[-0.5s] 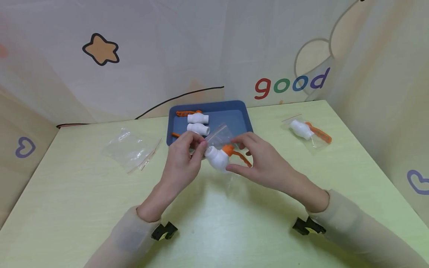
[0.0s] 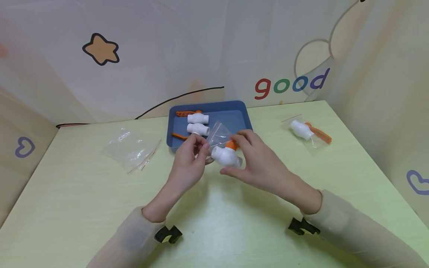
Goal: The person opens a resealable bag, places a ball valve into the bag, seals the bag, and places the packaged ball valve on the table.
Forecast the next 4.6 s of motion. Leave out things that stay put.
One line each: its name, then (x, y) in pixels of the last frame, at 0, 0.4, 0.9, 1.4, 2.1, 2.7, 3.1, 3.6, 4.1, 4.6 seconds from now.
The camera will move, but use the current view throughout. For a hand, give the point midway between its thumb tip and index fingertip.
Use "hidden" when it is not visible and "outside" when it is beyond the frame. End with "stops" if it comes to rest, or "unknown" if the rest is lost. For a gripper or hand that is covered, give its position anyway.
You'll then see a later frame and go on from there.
white ball valve with orange handle in a clear bag: (227, 154) (228, 155) (235, 155) (260, 140) (284, 143) (288, 137) (288, 134) (288, 133) (294, 135) (294, 135)
left hand: (212, 146) (215, 148) (221, 151) (224, 161) (222, 171) (220, 173) (215, 172) (195, 165) (167, 158) (149, 159)
right hand: (227, 154) (229, 155) (237, 157) (259, 143) (284, 146) (287, 140) (287, 136) (281, 136) (275, 142) (270, 147)

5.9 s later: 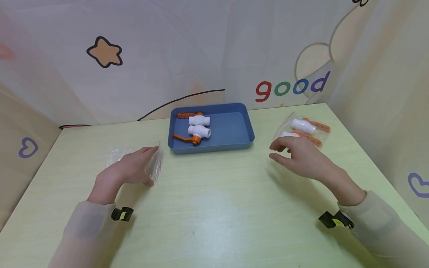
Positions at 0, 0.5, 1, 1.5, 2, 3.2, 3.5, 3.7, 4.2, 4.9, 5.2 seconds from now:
clear resealable bag: (154, 164) (154, 163) (160, 163) (179, 166) (195, 171) (219, 179) (220, 178) (221, 180) (220, 178) (219, 174) (218, 172)
clear resealable bag: (120, 156) (133, 161) stops
left hand: (163, 162) (165, 161) (171, 161) (187, 163) (203, 169) (226, 176) (224, 175) (222, 174) (218, 172) stops
right hand: (270, 152) (270, 153) (267, 154) (256, 159) (244, 167) (230, 171) (231, 169) (233, 166) (235, 161) (233, 162) (231, 165)

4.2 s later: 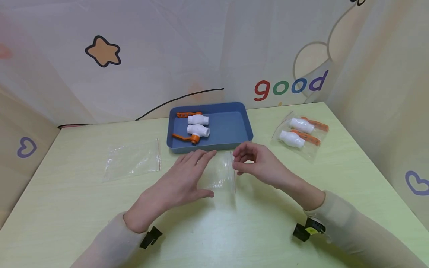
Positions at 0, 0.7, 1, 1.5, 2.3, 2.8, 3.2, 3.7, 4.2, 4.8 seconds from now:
clear resealable bag: (218, 176) (217, 172) (216, 170) (215, 169) (210, 166) (207, 166) (204, 164) (204, 166) (205, 171) (207, 174)
left hand: (217, 170) (216, 169) (215, 168) (215, 168) (208, 168) (205, 167) (200, 165) (200, 166) (201, 171) (201, 173)
right hand: (234, 160) (232, 161) (230, 164) (225, 166) (224, 165) (224, 163) (229, 146) (225, 132) (214, 135) (206, 133)

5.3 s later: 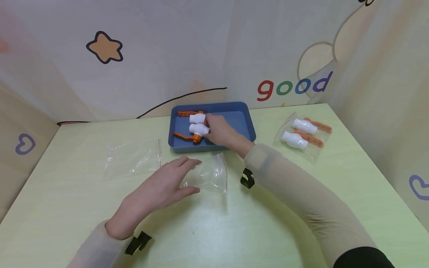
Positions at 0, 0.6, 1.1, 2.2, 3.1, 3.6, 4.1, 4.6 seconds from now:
clear resealable bag: (208, 174) (207, 171) (206, 167) (199, 158) (202, 155) (204, 157) (205, 154) (201, 155)
white ball valve with orange handle: (198, 131) (203, 127) (216, 120) (246, 127) (236, 142) (229, 144) (225, 145) (223, 148)
left hand: (203, 174) (203, 171) (202, 167) (196, 159) (199, 158) (203, 159) (209, 157) (210, 155)
right hand: (208, 132) (211, 126) (224, 118) (255, 124) (246, 137) (240, 140) (237, 141) (235, 144)

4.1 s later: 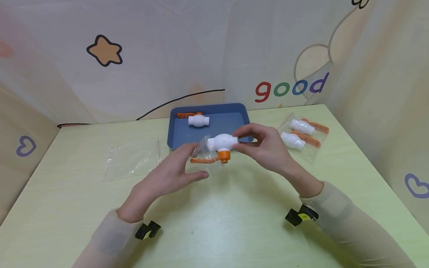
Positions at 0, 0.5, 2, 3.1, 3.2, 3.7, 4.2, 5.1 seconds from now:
white ball valve with orange handle: (223, 145) (221, 148) (213, 152) stops
left hand: (208, 158) (208, 156) (212, 158) (214, 157) (215, 157) (216, 155) stops
right hand: (234, 142) (232, 144) (224, 149) (224, 148) (224, 148) (222, 145) (224, 143) (225, 140)

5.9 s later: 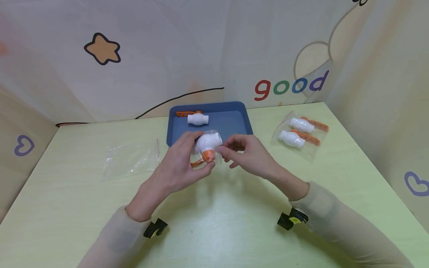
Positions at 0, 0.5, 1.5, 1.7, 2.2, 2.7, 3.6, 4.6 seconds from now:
clear resealable bag: (205, 150) (205, 150) (214, 158) (215, 159) (218, 164) (219, 161) (216, 160) (220, 159)
white ball valve with orange handle: (209, 144) (209, 145) (213, 155) (214, 156) (217, 163) (219, 161) (212, 161) (216, 158)
right hand: (221, 150) (221, 155) (225, 143) (226, 144) (227, 145) (229, 144) (233, 142) (238, 139)

